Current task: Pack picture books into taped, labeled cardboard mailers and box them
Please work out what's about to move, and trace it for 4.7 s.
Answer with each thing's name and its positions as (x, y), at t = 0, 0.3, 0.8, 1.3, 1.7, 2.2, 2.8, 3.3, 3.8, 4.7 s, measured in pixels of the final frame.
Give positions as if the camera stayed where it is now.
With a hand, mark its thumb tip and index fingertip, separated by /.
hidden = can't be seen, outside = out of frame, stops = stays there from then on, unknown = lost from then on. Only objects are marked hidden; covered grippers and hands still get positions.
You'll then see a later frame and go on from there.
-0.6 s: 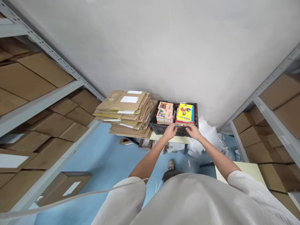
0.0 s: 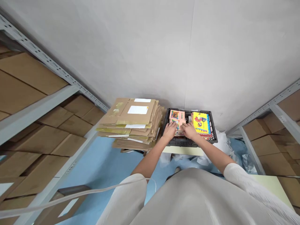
small pink picture book: (179, 124) (178, 126) (199, 121) (258, 169) (277, 203) (274, 201) (269, 201) (270, 201) (273, 203) (267, 193)
left hand: (176, 129)/(179, 126) (176, 129)/(178, 129) (195, 126)/(198, 125) (250, 168)/(252, 171) (272, 201)/(272, 203) (264, 199)/(265, 202) (253, 193)/(260, 199) (251, 194)/(258, 200) (264, 203)/(267, 203) (252, 187)/(258, 189)
right hand: (184, 131)/(181, 128) (183, 130)/(181, 129) (205, 128)/(201, 124) (262, 179)/(255, 171) (282, 216)/(274, 210) (278, 221)/(273, 212) (263, 206)/(266, 204) (272, 209)/(273, 210) unknown

